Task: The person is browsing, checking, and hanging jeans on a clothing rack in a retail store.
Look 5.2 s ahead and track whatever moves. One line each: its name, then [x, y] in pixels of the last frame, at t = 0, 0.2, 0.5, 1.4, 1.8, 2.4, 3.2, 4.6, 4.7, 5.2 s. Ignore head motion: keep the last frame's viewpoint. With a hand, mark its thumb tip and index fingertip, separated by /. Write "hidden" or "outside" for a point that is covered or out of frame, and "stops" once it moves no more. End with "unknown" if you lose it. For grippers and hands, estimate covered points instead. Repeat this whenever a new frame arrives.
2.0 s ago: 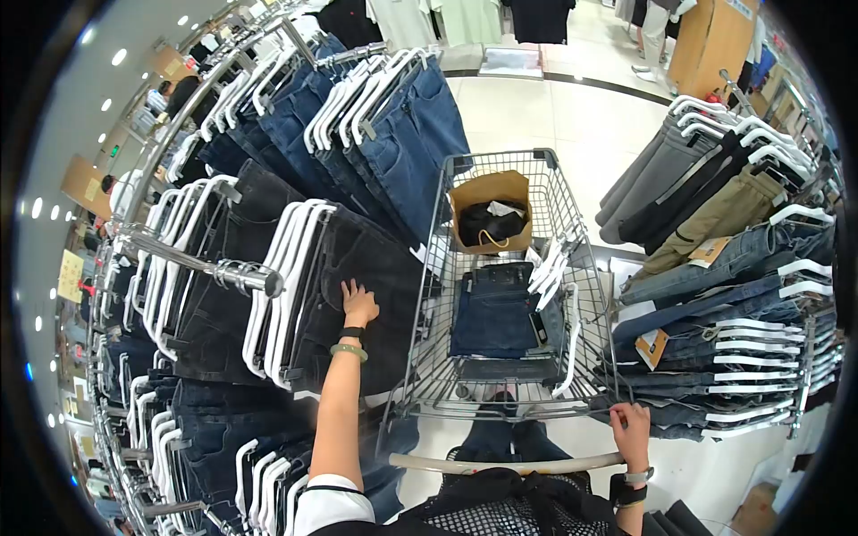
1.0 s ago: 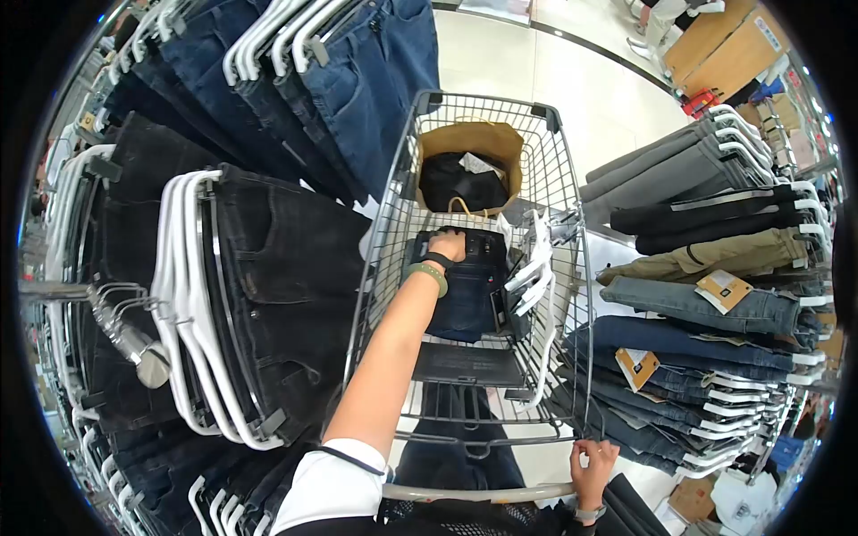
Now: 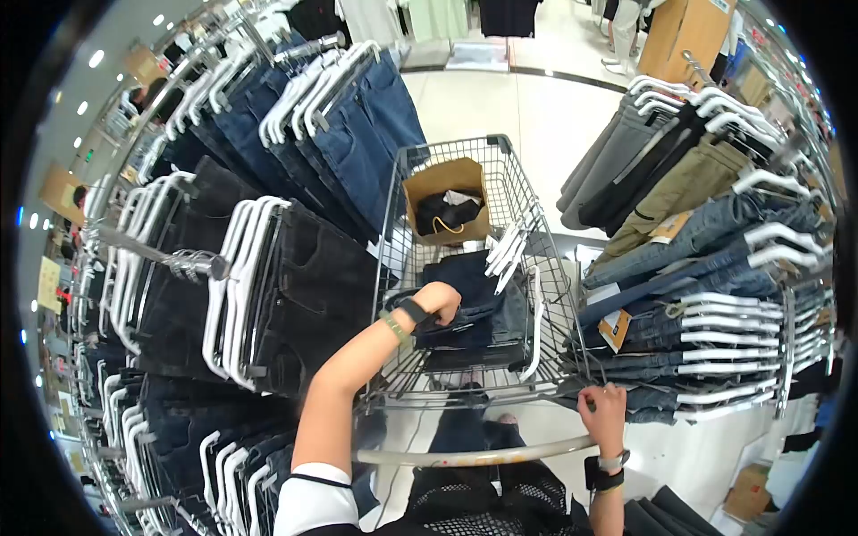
metal shopping cart: [472, 279] [484, 291] [491, 319] [459, 404] [443, 452] [431, 516] outside outside stops
dark blue denim shorts: [449, 301] [445, 308] [421, 497] outside outside outside outside hidden hidden outside
left hand: [436, 322]/[438, 316] [417, 344]/[424, 329] outside outside outside outside outside unknown
right hand: [582, 399]/[583, 399] [589, 392]/[591, 392] [585, 400]/[587, 400] [524, 487]/[530, 488] [502, 522]/[508, 523] outside outside unknown

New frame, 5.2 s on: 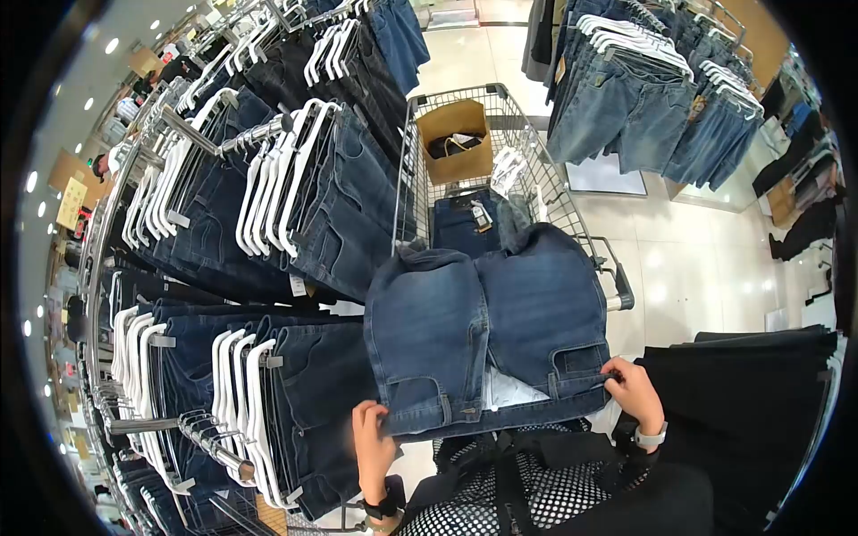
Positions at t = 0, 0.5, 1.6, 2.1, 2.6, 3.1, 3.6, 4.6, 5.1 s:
dark blue denim shorts: [485, 328] [490, 334] [479, 366] [486, 385] [484, 388] [476, 358] [467, 390] [462, 347] [464, 342]
left hand: [384, 433]/[388, 414] [404, 422]/[411, 403] [326, 402]/[333, 373] [291, 381]/[290, 377] [230, 352]/[236, 352] [245, 433]/[224, 411] [332, 510]/[319, 491] [407, 417]/[403, 384] [322, 378]/[323, 360]
right hand: [611, 382]/[608, 372] [595, 389]/[589, 349] [600, 386]/[597, 372] [653, 326]/[649, 333] [716, 262]/[707, 260] [723, 351]/[732, 350] [604, 487]/[592, 465] [534, 281]/[535, 263] [592, 277]/[597, 248]

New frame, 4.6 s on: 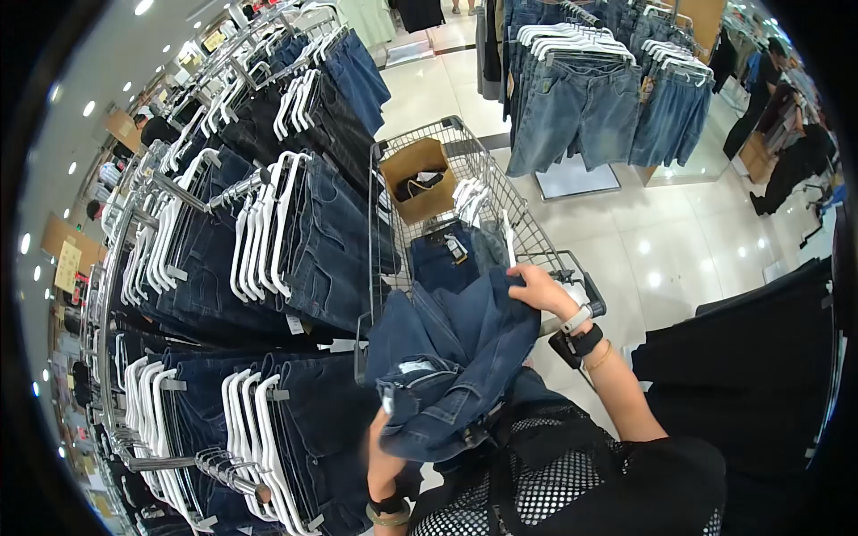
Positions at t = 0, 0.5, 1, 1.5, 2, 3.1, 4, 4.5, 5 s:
dark blue denim shorts: [453, 359] [451, 353] [433, 359] [456, 327] [437, 332] [464, 314] [456, 333] [462, 336] [376, 227]
left hand: [411, 431]/[403, 401] [329, 408]/[328, 391] [326, 401]/[334, 384] [344, 334]/[351, 330] [362, 349]/[353, 337] [357, 354]/[354, 342] [388, 374]/[382, 352] [424, 376]/[422, 360] [202, 279]/[175, 257]
right hand: [513, 288]/[511, 271] [557, 270]/[558, 243] [540, 321]/[548, 311] [499, 287]/[502, 262] [453, 349]/[452, 318] [609, 258]/[611, 258] [563, 254]/[567, 248] [518, 347]/[515, 335] [682, 107]/[674, 102]

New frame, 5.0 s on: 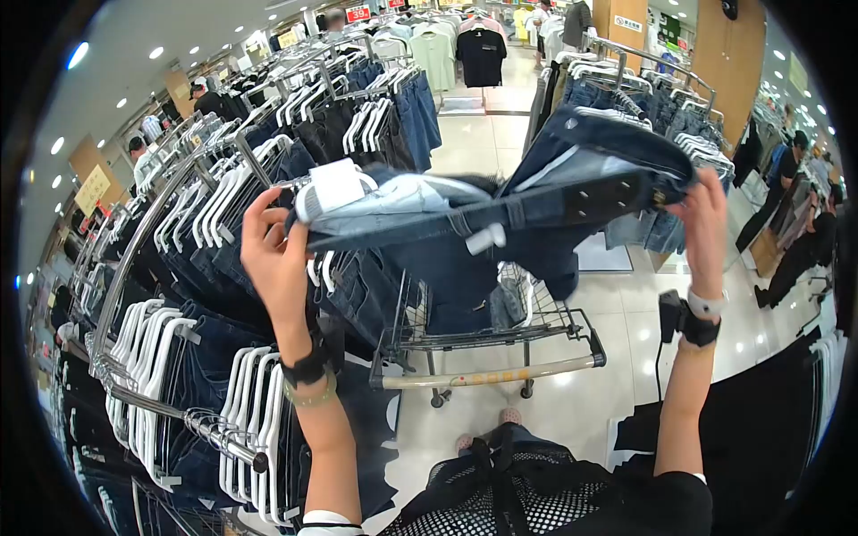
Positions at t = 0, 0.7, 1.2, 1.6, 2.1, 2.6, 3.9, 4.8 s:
dark blue denim shorts: [489, 214] [483, 347] [492, 343] [485, 352] [480, 352] [480, 358] [478, 353] [559, 448]
left hand: [300, 218]/[281, 190] [414, 444]/[414, 435] [497, 350]/[475, 352] [482, 324]/[467, 327] [457, 423]/[451, 415] [414, 415]/[410, 403] [436, 448]/[455, 428] [547, 447]/[593, 395]
right hand: [690, 181]/[685, 177] [544, 380]/[541, 371] [494, 373]/[496, 368] [485, 406]/[485, 403] [504, 417]/[507, 412] [545, 396]/[549, 388] [509, 386]/[508, 356] outside/[621, 510]

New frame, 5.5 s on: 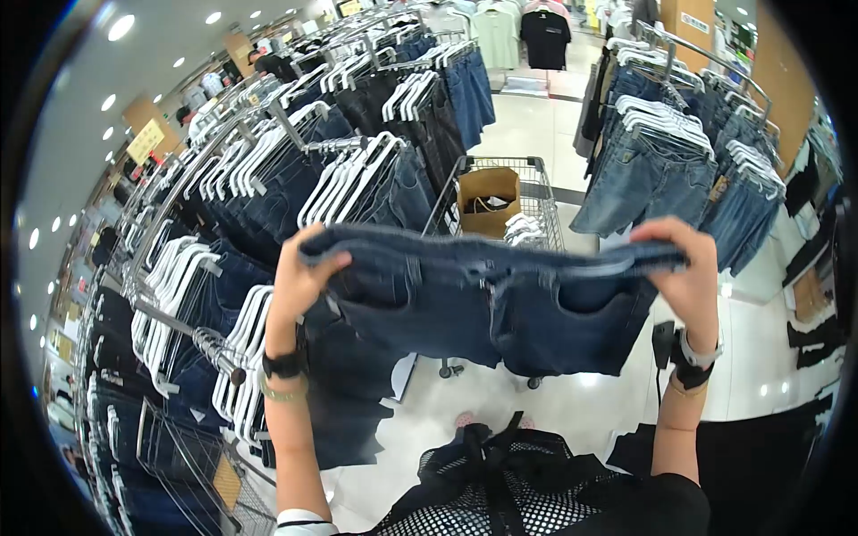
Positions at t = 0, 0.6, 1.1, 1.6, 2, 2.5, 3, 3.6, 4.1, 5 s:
dark blue denim shorts: [491, 297] [511, 408] [490, 102] [490, 378] [483, 368] [474, 327] [467, 312] [463, 312] [466, 310] [442, 310]
white clip hanger: [542, 283] [542, 283] [542, 283] [542, 283] [542, 283] [542, 283] [545, 276] [546, 281] [556, 258] [490, 297]
left hand: [352, 257]/[344, 245] [325, 366]/[324, 349] [207, 119]/[207, 99] [361, 448]/[364, 439] [333, 395]/[333, 395] [399, 317]/[384, 305] [391, 302]/[384, 302] [392, 302]/[384, 302] [393, 300]/[386, 303] [385, 288]/[397, 282]
right hand: [643, 262]/[639, 234] [689, 378]/[677, 347] [737, 98]/[732, 66] [618, 440]/[587, 441] [638, 394]/[616, 392] [551, 338]/[557, 318] [518, 287]/[540, 294] [523, 289]/[531, 294] [557, 246]/[554, 254] [545, 290]/[537, 287]

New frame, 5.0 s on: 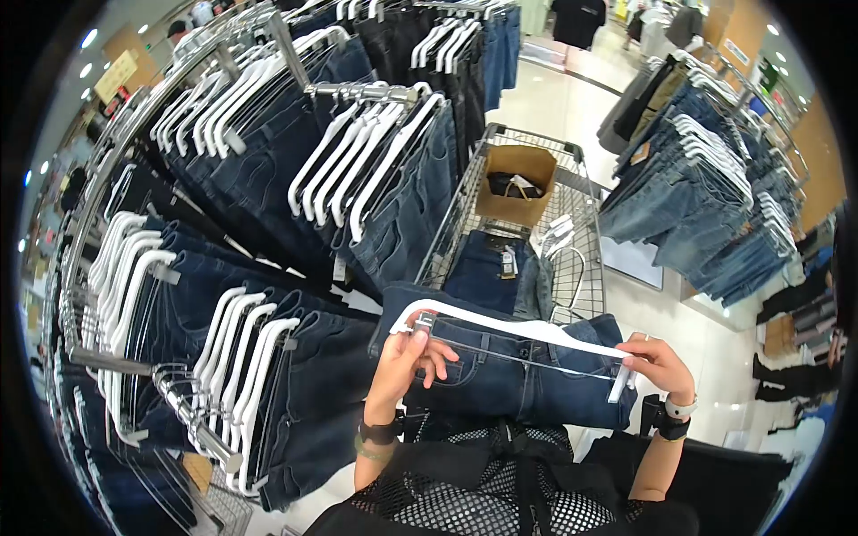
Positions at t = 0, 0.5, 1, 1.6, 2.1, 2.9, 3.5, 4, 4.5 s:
dark blue denim shorts: [509, 368] [509, 368] [509, 368] [501, 369] [498, 370] [497, 365] [533, 346] [535, 339] [567, 324]
white clip hanger: [536, 331] [530, 350] [503, 301] [509, 287] [513, 297] [519, 298] [524, 299] [502, 283] [496, 269]
left hand: [430, 340]/[442, 323] [459, 371]/[458, 353] [432, 345]/[418, 307] [421, 337]/[411, 331] [419, 337]/[415, 329] [420, 331]/[414, 325] [439, 306]/[441, 287] [429, 284]/[440, 286] [421, 284]/[431, 280]
right hand: [629, 365]/[617, 356] [496, 366]/[486, 331] [482, 333]/[480, 311] [462, 300]/[471, 287] [437, 302]/[448, 297] [434, 311]/[446, 301] [445, 301]/[447, 281] [581, 305]/[585, 300] [608, 301]/[597, 291]

